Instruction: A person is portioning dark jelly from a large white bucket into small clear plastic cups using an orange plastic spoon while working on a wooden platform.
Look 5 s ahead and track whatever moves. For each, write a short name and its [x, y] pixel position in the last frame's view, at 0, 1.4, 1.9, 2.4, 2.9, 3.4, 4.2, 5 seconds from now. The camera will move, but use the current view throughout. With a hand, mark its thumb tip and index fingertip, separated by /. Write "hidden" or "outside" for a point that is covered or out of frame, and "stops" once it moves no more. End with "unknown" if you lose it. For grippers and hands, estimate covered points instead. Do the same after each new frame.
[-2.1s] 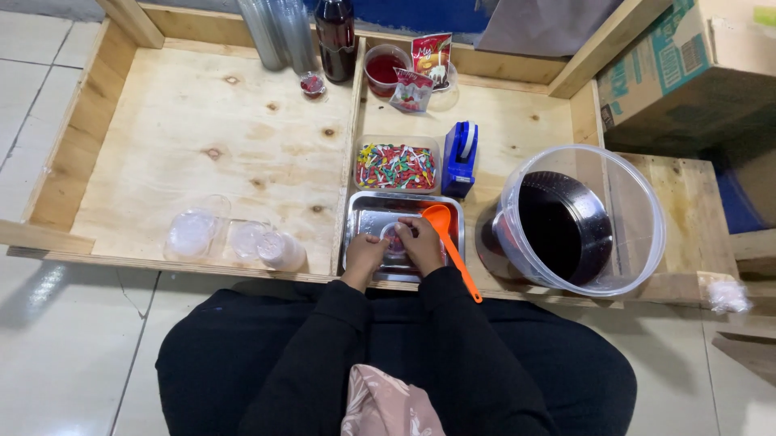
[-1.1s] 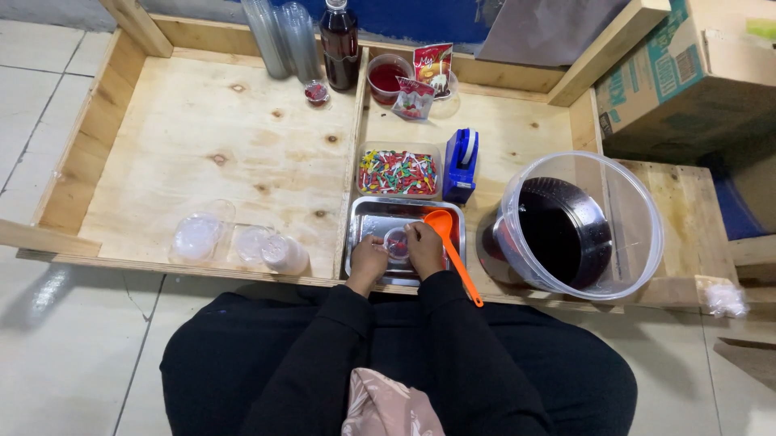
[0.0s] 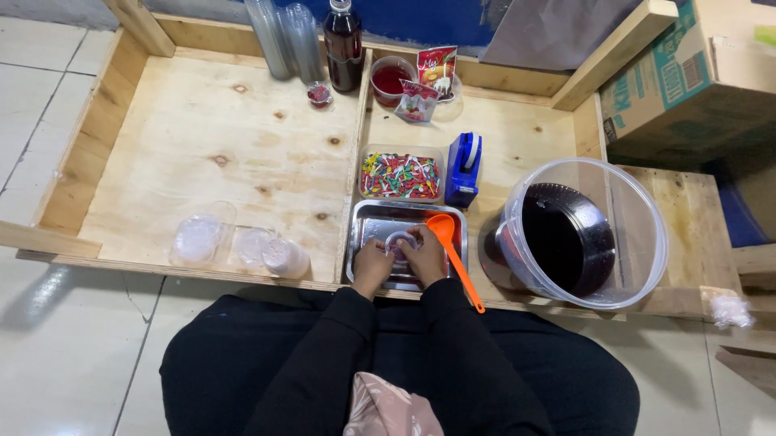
left hand: [392, 255]/[386, 251] [388, 235]/[381, 233] [397, 237]/[395, 233] [397, 233]/[394, 224] [394, 254]/[388, 249] [392, 256]/[388, 251] [399, 238]/[389, 227] [388, 242]/[381, 239]

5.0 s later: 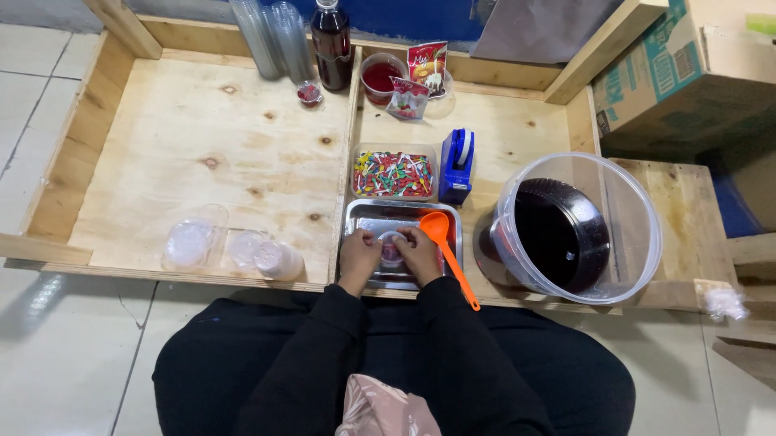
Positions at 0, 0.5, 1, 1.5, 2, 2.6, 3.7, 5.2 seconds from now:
right hand: [389, 240]/[395, 231] [388, 241]/[392, 237] [389, 241]/[395, 232] [384, 254]/[390, 231] [383, 258]/[389, 229] [386, 244]/[392, 234] [386, 255]/[390, 232] [391, 235]/[393, 229]

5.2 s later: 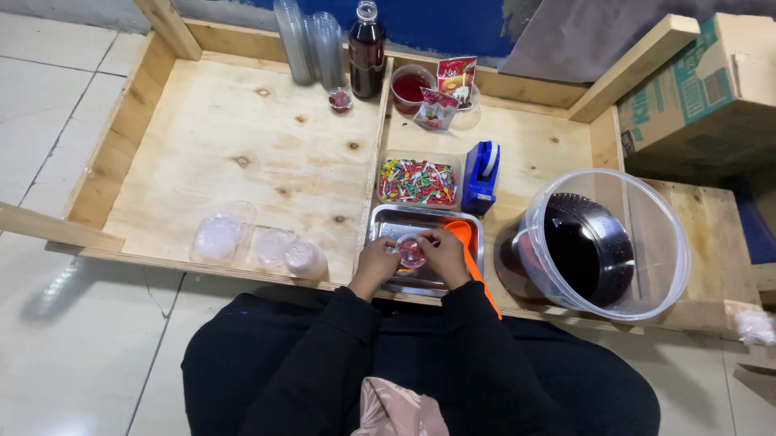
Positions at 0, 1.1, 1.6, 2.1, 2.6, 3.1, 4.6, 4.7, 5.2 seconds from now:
small lidded jelly cup: [411, 253] [328, 199] [332, 203] stops
small clear plastic cup: [301, 257] [301, 257] [301, 257] [301, 257] [301, 257] [297, 247] [409, 258] [408, 258] [396, 259]
orange plastic spoon: [473, 266] [473, 266] [473, 266] [473, 266] [473, 266] [473, 266] [460, 254] [459, 254] [454, 250]
left hand: [398, 257]/[397, 250] [317, 208]/[318, 200] [323, 210]/[323, 204] [289, 196]/[285, 187] [262, 250]/[265, 225] [300, 262]/[286, 234] [422, 277]/[402, 238] [422, 278]/[403, 235] [412, 276]/[392, 239]
right hand: [418, 241]/[419, 235] [330, 185]/[333, 182] [336, 189]/[339, 184] [330, 206]/[324, 198] [320, 255]/[308, 230] [322, 263]/[309, 237] [471, 282]/[476, 276] [471, 283]/[476, 277] [469, 261]/[469, 253]

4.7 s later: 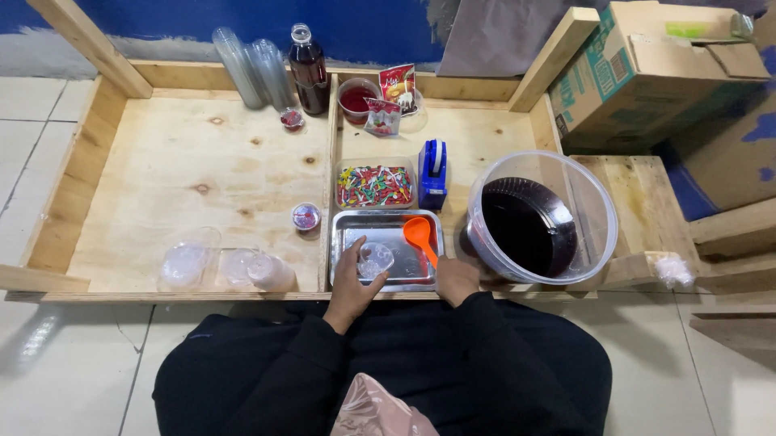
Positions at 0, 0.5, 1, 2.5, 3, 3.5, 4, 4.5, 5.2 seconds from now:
small clear plastic cup: [375, 259] [365, 262] [368, 262] [399, 255] stops
orange plastic spoon: [429, 251] [420, 246] [504, 206] [520, 231] [531, 215] [505, 223] [522, 217] [509, 226] [520, 218]
left hand: [387, 275]/[364, 237] [379, 275]/[357, 242] [384, 271]/[359, 247] [415, 269]/[390, 235] stops
right hand: [440, 276]/[445, 270] [429, 253]/[429, 246] [552, 212]/[537, 212] [521, 233]/[518, 233] [527, 218]/[526, 209] [504, 225]/[498, 220] [521, 218]/[521, 216] [510, 223]/[508, 228] [521, 218]/[516, 219]

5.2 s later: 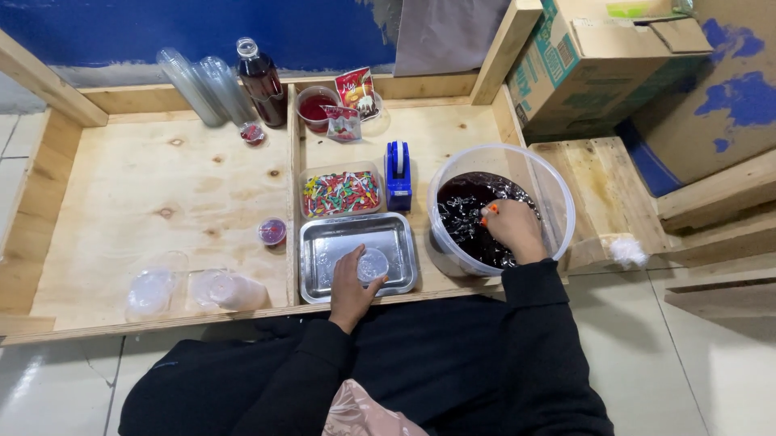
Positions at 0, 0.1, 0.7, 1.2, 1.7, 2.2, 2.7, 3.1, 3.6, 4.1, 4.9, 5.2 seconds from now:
orange plastic spoon: [489, 213] [485, 222] [488, 213] [471, 222] [496, 211] [473, 219] [502, 206] [479, 212] [487, 221] [488, 210] [489, 219] [502, 215]
right hand: [488, 213]/[485, 215] [484, 219]/[486, 222] [487, 216]/[484, 212] [470, 221]/[467, 221] [496, 214]/[494, 215] [470, 219]/[465, 218] [499, 208]/[499, 204] [476, 215]/[469, 210] [485, 216]/[491, 221] [484, 214]/[482, 210] [505, 203]/[495, 207] [537, 202]/[522, 206]

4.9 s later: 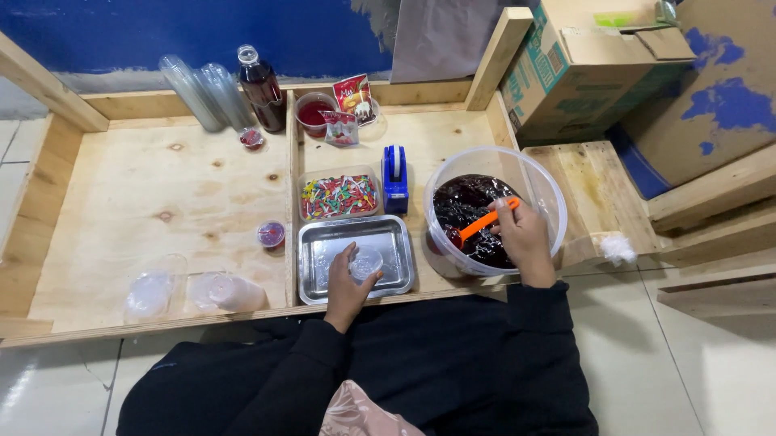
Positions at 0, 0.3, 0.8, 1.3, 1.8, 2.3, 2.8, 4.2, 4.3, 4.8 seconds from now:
small clear plastic cup: [365, 264] [364, 258] [364, 255] [363, 252] [357, 249] [351, 249] [344, 247] [363, 253] [358, 251] [336, 249]
orange plastic spoon: [485, 220] [497, 216] [516, 206] [518, 208] [449, 220] [385, 238] [406, 230] [501, 215] [479, 218] [371, 245]
left hand: [382, 274]/[354, 243] [384, 268]/[352, 236] [383, 268]/[349, 233] [382, 267]/[349, 228] [377, 265]/[342, 225] [370, 264]/[336, 226] [366, 261]/[333, 226] [376, 271]/[352, 232] [372, 269]/[346, 231] [353, 262]/[321, 229]
right hand: [500, 205]/[490, 209] [530, 202]/[517, 207] [559, 200]/[542, 202] [583, 206]/[565, 208] [514, 213]/[498, 215] [423, 252]/[414, 247] [466, 232]/[449, 227] [566, 223]/[552, 219] [541, 228]/[530, 224] [401, 273]/[399, 266]

